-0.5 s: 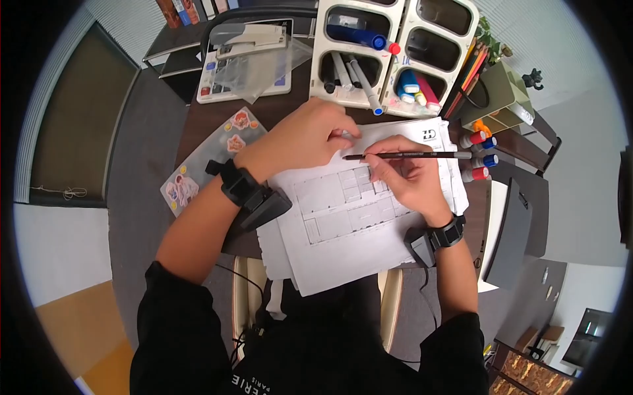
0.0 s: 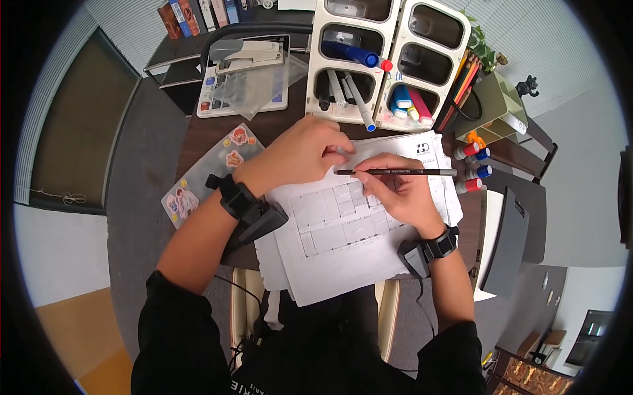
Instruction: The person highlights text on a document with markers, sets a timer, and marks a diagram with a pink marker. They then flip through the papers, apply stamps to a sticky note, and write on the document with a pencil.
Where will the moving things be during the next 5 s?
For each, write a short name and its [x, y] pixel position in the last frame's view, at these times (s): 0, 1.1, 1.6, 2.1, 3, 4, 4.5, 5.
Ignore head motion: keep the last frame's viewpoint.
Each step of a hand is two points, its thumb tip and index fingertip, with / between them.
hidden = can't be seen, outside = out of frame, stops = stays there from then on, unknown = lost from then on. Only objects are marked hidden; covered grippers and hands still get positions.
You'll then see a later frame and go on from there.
black pencil: [396, 172] [407, 166] [402, 168] [406, 164] stops
right hand: [360, 177]/[358, 172] [371, 171]/[371, 166] [367, 174]/[366, 171] [370, 173]/[368, 168] stops

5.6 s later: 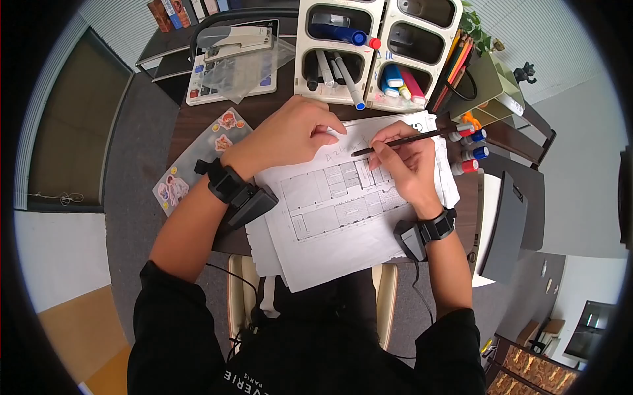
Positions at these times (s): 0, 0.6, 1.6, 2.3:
black pencil: [404, 141] [420, 135] [476, 146] [451, 133]
left hand: [331, 141]/[343, 131] [334, 141]/[343, 132] [358, 128]/[379, 111] [434, 149]/[453, 131]
right hand: [373, 146]/[372, 143] [391, 134]/[391, 140] [465, 136]/[467, 129] [432, 138]/[427, 151]

